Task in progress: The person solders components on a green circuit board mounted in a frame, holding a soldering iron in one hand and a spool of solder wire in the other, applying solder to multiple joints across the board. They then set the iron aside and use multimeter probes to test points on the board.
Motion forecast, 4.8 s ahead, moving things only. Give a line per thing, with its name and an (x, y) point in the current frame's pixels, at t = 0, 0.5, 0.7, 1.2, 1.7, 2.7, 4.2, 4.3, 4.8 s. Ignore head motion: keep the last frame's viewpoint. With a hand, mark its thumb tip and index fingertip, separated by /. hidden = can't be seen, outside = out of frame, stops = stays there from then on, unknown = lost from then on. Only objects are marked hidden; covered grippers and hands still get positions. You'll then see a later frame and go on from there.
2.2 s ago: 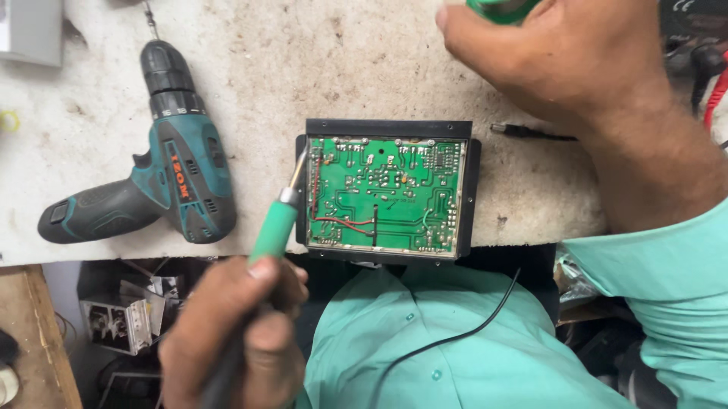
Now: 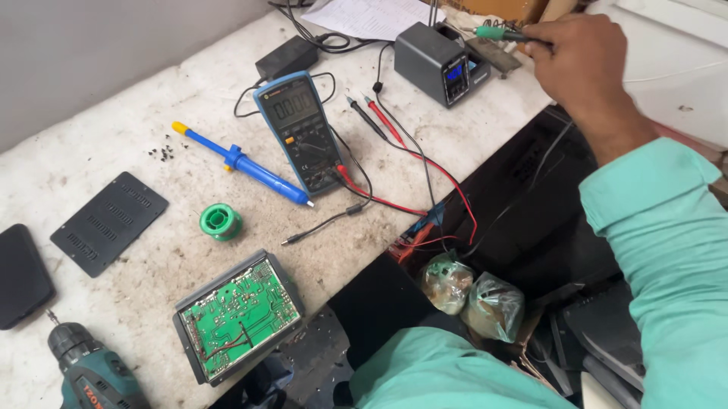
green-handled soldering iron: (504, 34) (477, 41) (476, 41) (474, 41) (470, 41) hidden hidden hidden hidden
red multimeter probe: (382, 117) (382, 117) (382, 117) (382, 117) (374, 112) (307, 368) (239, 230) (239, 232) (253, 334)
black multimeter probe: (366, 117) (366, 117) (366, 117) (366, 117) (362, 109) outside (212, 341) (211, 338) (250, 318)
green circuit board in black frame: (240, 317) (240, 317) (240, 317) (240, 317) (240, 317) (240, 317) (238, 305) (241, 306) (229, 305)
right hand: (532, 50)/(531, 35) (502, 42)/(501, 30) unknown

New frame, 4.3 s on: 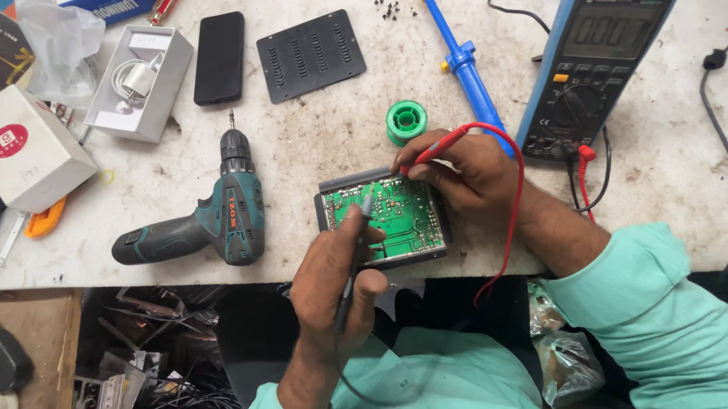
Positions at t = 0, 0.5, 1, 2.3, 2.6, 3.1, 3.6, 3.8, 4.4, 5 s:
red multimeter probe: (433, 150) (411, 286) (290, 304) (375, 296) (383, 282) (391, 276) (391, 277) (393, 272) (393, 271) (384, 275)
black multimeter probe: (358, 244) (406, 256) (561, 153) (422, 130) (409, 129) (406, 128) (404, 131) (406, 128) (409, 127) (415, 128)
left hand: (389, 269)/(360, 215) (390, 243)/(385, 202) (340, 299)/(307, 274) (399, 268)/(398, 244) (407, 250)/(401, 232) (416, 245)/(408, 225) (416, 243)/(410, 224) (417, 241)/(412, 222) (418, 239)/(413, 221) (408, 243)/(400, 222)
right hand: (416, 175)/(407, 163) (403, 222)/(405, 206) (499, 154)/(519, 138) (407, 162)/(403, 143) (400, 160)/(399, 140) (396, 159)/(394, 137) (396, 160)/(395, 141) (396, 159)/(395, 141) (401, 157)/(398, 138) (403, 158)/(399, 139)

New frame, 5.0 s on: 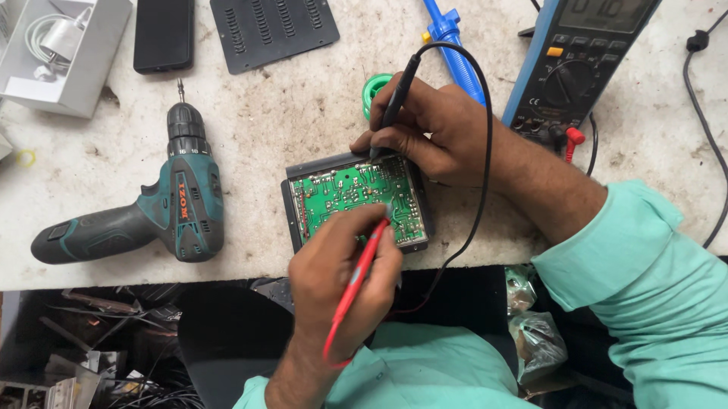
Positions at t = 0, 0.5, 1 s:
red multimeter probe: (361, 270) (363, 275) (461, 226)
left hand: (387, 233)/(379, 211) (410, 259)/(400, 217) (447, 262)/(439, 245)

